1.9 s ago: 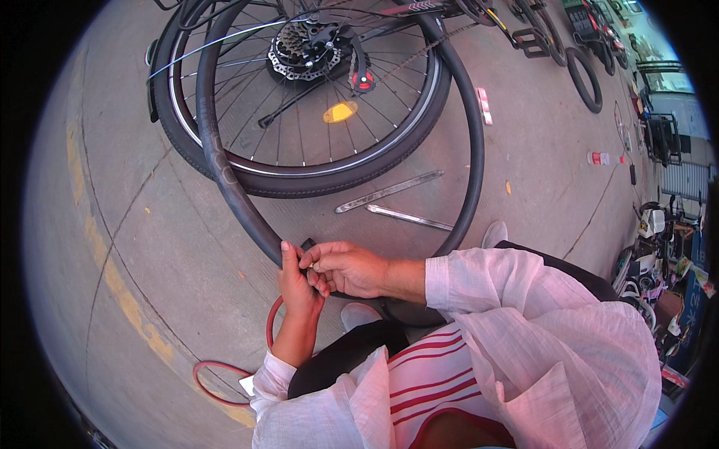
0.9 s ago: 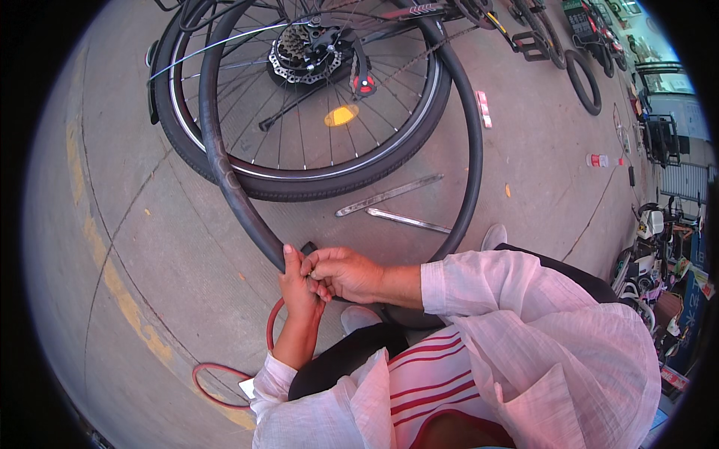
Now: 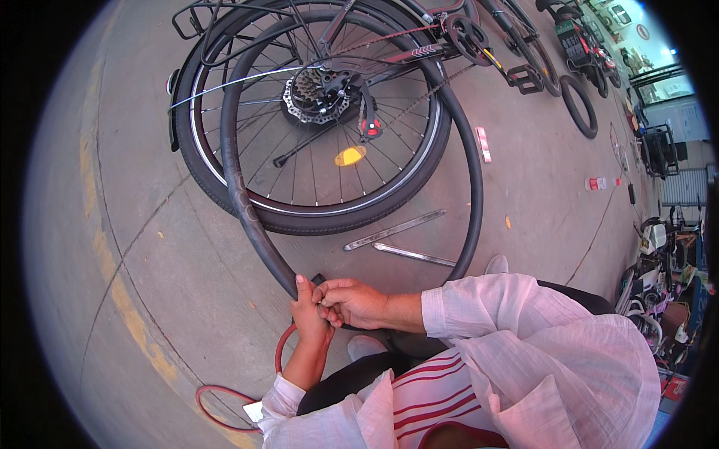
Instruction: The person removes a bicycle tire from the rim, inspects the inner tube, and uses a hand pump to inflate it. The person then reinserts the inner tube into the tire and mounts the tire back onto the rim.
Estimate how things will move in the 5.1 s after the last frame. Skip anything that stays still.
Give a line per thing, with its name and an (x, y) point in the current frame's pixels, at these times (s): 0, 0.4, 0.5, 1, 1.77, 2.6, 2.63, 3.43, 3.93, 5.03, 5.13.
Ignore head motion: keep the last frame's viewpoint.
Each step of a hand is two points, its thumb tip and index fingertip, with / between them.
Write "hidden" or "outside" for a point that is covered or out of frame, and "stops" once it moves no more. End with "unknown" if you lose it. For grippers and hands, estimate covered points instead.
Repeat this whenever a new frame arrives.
black inner tube: (281, 271) (280, 271) (280, 271) (282, 270) (309, 267) (326, 175) (324, 183) (300, 231) (304, 229) stops
left hand: (295, 275)/(315, 297) (295, 274)/(315, 295) (295, 274)/(315, 295) (296, 274)/(316, 294) (288, 267)/(319, 263) (306, 224)/(305, 216) (306, 225)/(306, 216) (303, 231)/(304, 225) (306, 229)/(308, 220) stops
right hand: (324, 300)/(316, 300) (325, 300)/(316, 299) (325, 300)/(316, 299) (326, 298)/(318, 298) (342, 298)/(343, 259) (369, 208)/(368, 178) (365, 213)/(363, 183) (336, 236)/(333, 229) (340, 232)/(335, 222) stops

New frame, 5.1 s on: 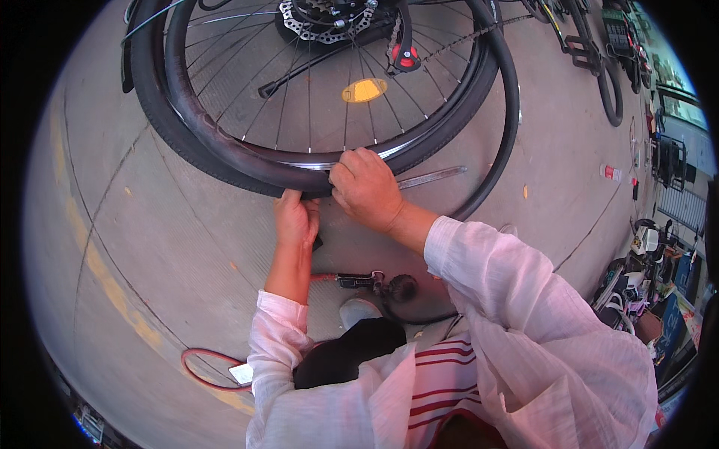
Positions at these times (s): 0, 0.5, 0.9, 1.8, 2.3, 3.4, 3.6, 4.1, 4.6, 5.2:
left hand: (300, 176)/(300, 168) (307, 171)/(316, 163) (311, 169)/(315, 164) (306, 185)/(311, 175) (305, 191)/(313, 195) (307, 190)/(314, 192) (307, 191)/(314, 192) (312, 185)/(317, 179) (309, 183)/(318, 177) (313, 169)/(310, 159)
right hand: (342, 187)/(342, 179) (345, 187)/(346, 174) (342, 186)/(346, 173) (340, 196)/(345, 182) (337, 183)/(324, 197) (340, 182)/(334, 186) (335, 182)/(329, 190) (337, 173)/(339, 182) (337, 175)/(338, 178) (345, 219)/(346, 211)

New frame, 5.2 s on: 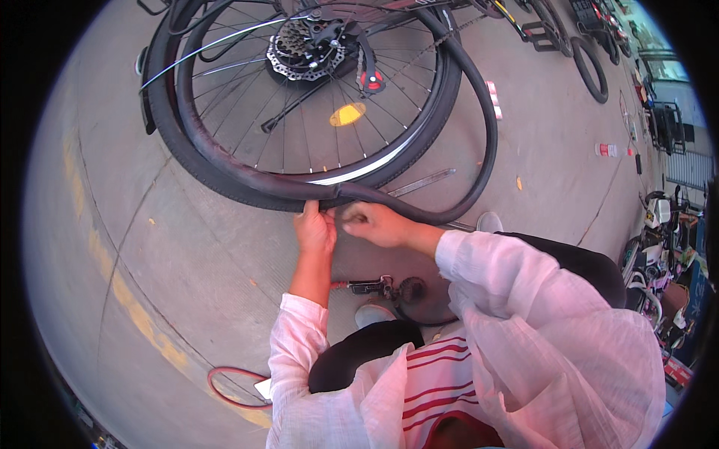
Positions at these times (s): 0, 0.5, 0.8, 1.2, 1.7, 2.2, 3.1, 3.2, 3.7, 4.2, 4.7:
black inner tube: (306, 191) (370, 165) (362, 159) (360, 160) (379, 163) (460, 103) (432, 217) (429, 228) (385, 206) (373, 159) (470, 82)
bicycle rear wheel with black tire: (307, 58) (306, 57) (289, 68) (292, 72) (320, 62) (319, 64) (333, 63) (331, 58) (312, 74) (325, 67) (305, 58)
left hand: (315, 188)/(312, 180) (296, 184)/(299, 186) (275, 202)/(277, 194) (266, 212)/(262, 211) (358, 215)/(347, 185) (367, 203)/(350, 186) (330, 215)/(323, 196) (310, 222)/(304, 200) (351, 235)/(350, 219) (363, 210)/(347, 185) (361, 209)/(342, 198)
right hand: (347, 228)/(348, 222) (422, 158)/(413, 136) (373, 161)/(368, 145) (371, 201)/(360, 166) (404, 228)/(387, 209) (414, 149)/(407, 138) (435, 165)/(418, 135) (440, 168)/(434, 146) (436, 241)/(417, 212) (419, 170)/(407, 148) (376, 148)/(361, 150)

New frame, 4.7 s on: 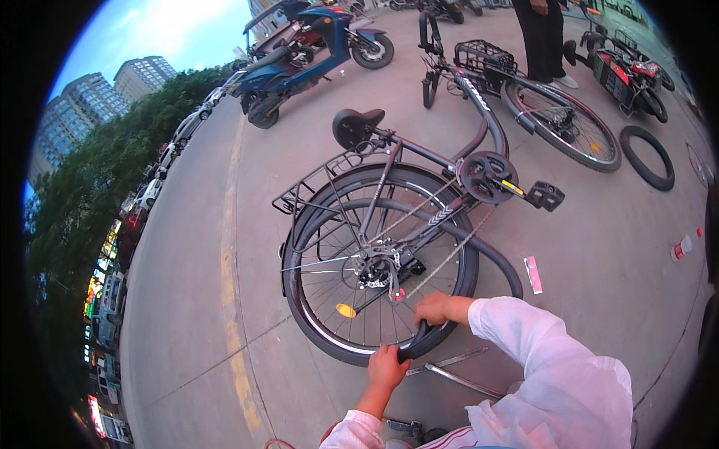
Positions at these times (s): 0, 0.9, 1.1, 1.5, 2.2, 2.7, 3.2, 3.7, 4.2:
black inner tube: (500, 260) (492, 329) (496, 337) (489, 352) (436, 351) (418, 324) (406, 348) (411, 364) (420, 336)
left hand: (409, 362)/(397, 353) (405, 366)/(395, 352) (400, 369)/(392, 355) (350, 360)/(347, 349) (405, 372)/(401, 355) (413, 365)/(403, 354) (359, 363)/(355, 351) (378, 363)/(373, 357) (393, 366)/(386, 354)
right hand: (428, 323)/(420, 325) (488, 273)/(487, 248) (497, 277)/(489, 256) (518, 293)/(524, 284) (459, 358)/(453, 341) (443, 302)/(430, 302) (433, 350)/(410, 328) (455, 362)/(439, 353) (442, 317)/(428, 319)

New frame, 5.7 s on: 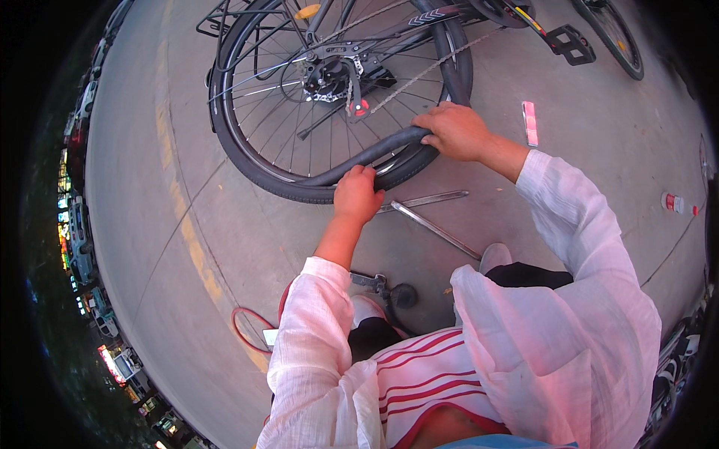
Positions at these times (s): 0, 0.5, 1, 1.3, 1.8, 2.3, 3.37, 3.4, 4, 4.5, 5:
black inner tube: (388, 145) (400, 140) (368, 177) (404, 168) (388, 169) (372, 156) hidden hidden hidden (371, 176) (367, 177)
left hand: (384, 192)/(373, 175) (397, 178)/(394, 159) (361, 200)/(356, 179) (348, 202)/(342, 187) (350, 202)/(343, 184) (359, 200)/(355, 182) (367, 205)/(361, 180) (367, 205)/(361, 180) (310, 200)/(309, 178) (340, 205)/(337, 184) (340, 203)/(335, 186)
right hand: (429, 141)/(420, 126) (425, 128)/(413, 122) (387, 178)/(376, 172) (428, 180)/(411, 157) (412, 187)/(395, 162) (393, 170)/(384, 152) (428, 171)/(418, 151) (431, 168)/(421, 147) (398, 191)/(390, 176) (408, 163)/(418, 151) (397, 165)/(414, 160)

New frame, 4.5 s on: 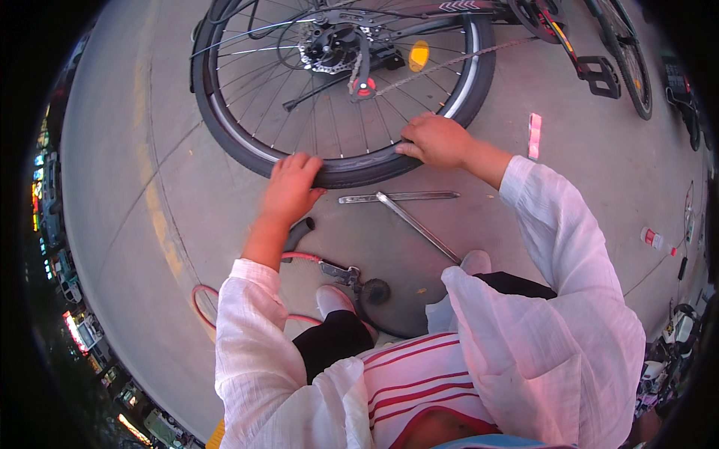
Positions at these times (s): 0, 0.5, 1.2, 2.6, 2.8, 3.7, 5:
black inner tube: (359, 163) (356, 163) (355, 134) (394, 139) (397, 138) (413, 127) hidden
short black rubber sleeve: (298, 233) (297, 230) (297, 227) (369, 148) (375, 146) (399, 137) (353, 166)
left hand: (320, 190)/(320, 166) (320, 187)/(319, 169) (296, 239)/(283, 229) (342, 147)/(352, 127) (348, 139)/(359, 126) (371, 149)/(363, 132) (327, 174)/(324, 155)
right hand: (404, 155)/(415, 143) (391, 155)/(408, 151) (405, 97)/(405, 114) (390, 146)/(385, 144) (393, 147)/(388, 146) (394, 123)/(386, 119) (373, 180)/(370, 149)

